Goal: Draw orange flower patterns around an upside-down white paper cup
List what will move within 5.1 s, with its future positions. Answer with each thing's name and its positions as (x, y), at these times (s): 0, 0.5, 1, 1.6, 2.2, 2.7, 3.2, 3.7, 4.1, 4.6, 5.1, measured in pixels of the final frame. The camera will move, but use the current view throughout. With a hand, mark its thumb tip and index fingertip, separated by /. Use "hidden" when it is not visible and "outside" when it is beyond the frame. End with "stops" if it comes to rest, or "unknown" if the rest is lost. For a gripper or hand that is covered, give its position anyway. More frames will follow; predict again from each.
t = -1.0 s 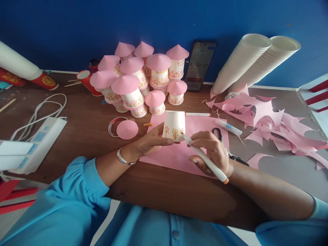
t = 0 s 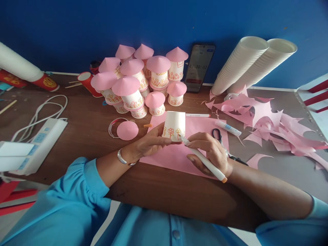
white marker with orange end: (205, 161) (207, 163) (205, 159) (205, 162) (204, 161) (204, 161) (203, 161) (203, 162) (204, 162) (207, 146) (198, 151)
left hand: (173, 141)/(181, 129) (173, 141)/(182, 131) (173, 142)/(181, 132) (173, 141)/(181, 131) (175, 143)/(182, 132) (175, 145)/(182, 131) (175, 144)/(183, 132) (175, 143)/(182, 133) (175, 142)/(180, 132) (172, 140)/(181, 123) (178, 152)/(185, 136)
right hand: (186, 154)/(185, 147) (187, 153)/(185, 151) (189, 149)/(185, 147) (187, 151)/(184, 151) (187, 151)/(185, 150) (187, 151)/(184, 151) (186, 152)/(184, 150) (186, 152)/(183, 151) (186, 152)/(184, 151) (192, 145)/(190, 133) (185, 145)/(183, 141)

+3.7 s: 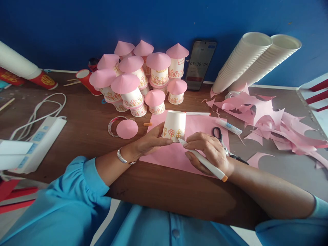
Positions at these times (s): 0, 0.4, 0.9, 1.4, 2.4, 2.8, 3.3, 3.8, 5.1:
white marker with orange end: (203, 161) (205, 161) (208, 145) (199, 150) (197, 154) (206, 160) stops
left hand: (175, 142)/(182, 131) (175, 141)/(181, 130) (172, 138)/(181, 121) (179, 151)/(186, 135) (175, 146)/(183, 134) (175, 140)/(181, 129) (175, 142)/(182, 132) stops
right hand: (186, 151)/(184, 150) (187, 150)/(184, 150) (192, 144)/(191, 132) (185, 144)/(183, 139) (185, 149)/(181, 145) (190, 155)/(185, 150) (188, 151)/(185, 148) (187, 151)/(185, 151) (187, 151)/(185, 152)

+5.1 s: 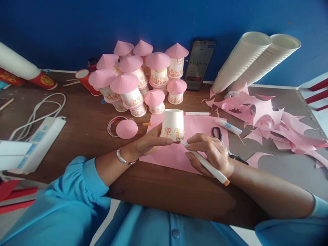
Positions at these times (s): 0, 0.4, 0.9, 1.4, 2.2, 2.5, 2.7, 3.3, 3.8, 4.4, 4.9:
right hand: (187, 151)/(185, 152) (186, 151)/(184, 152) (186, 150)/(185, 152) (187, 153)/(185, 152) (186, 158)/(184, 147) (184, 157)/(184, 144) (185, 158)/(184, 148) (186, 152)/(184, 152) (185, 151)/(183, 151) (186, 148)/(184, 147) (185, 151)/(183, 151)

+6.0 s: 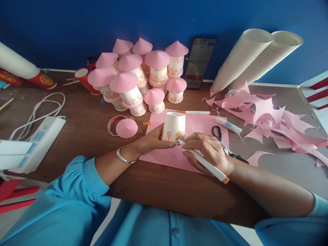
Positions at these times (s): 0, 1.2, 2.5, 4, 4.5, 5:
white paper cup with flower drawings: (174, 127) (175, 124) (172, 122) stops
white marker with orange end: (203, 161) (205, 156) (204, 162) (195, 152) (200, 161) (199, 158)
left hand: (179, 146)/(183, 136) (174, 139)/(180, 125) (172, 136)/(179, 128) (174, 138)/(179, 128) (173, 138)/(179, 124) (176, 139)/(178, 125)
right hand: (185, 150)/(182, 150) (188, 151)/(186, 139) (185, 154)/(184, 149) (184, 150)/(179, 141) (187, 162)/(182, 150) (185, 154)/(182, 149)

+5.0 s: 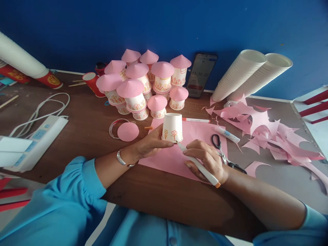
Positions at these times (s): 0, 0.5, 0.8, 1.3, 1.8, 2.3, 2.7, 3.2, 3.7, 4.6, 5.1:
right hand: (185, 160)/(182, 155) (185, 160)/(182, 155) (189, 166)/(184, 149) (185, 164)/(181, 152) (187, 160)/(184, 153) (186, 155)/(184, 154) (186, 154)/(183, 154) (186, 153)/(183, 152) (185, 157)/(182, 153) stops

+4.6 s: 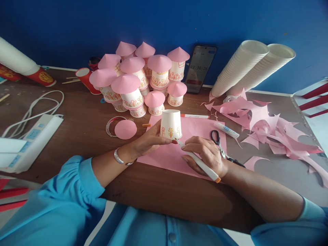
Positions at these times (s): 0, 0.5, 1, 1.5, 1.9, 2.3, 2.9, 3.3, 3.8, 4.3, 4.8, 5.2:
white marker with orange end: (199, 162) (199, 161) (199, 157) (203, 147) (201, 142) (207, 147) (201, 141) (198, 138) (201, 135) (203, 150) (199, 146) (191, 135)
orange marker cap: (146, 125) (146, 125) (146, 125) (146, 125) hidden hidden hidden hidden (151, 118) (164, 133) (171, 143) (167, 134)
left hand: (174, 142)/(176, 127) (174, 142)/(176, 128) (176, 142)/(177, 125) (177, 140)/(169, 117) (171, 139)/(169, 116) (170, 141)/(166, 111) (148, 124)/(147, 121) (145, 124)/(145, 123) (152, 119)/(148, 114) (165, 135)/(157, 126) (170, 144)/(166, 140) (164, 133)/(160, 132)
right hand: (183, 154)/(181, 150) (182, 155)/(181, 151) (187, 158)/(183, 145) (190, 145)/(186, 135) (186, 144)/(188, 128) (195, 152)/(189, 125) (188, 146)/(186, 128) (187, 140)/(188, 128) (191, 139)/(190, 126) (197, 153)/(188, 144) (195, 142)/(184, 144) (196, 138)/(191, 134)

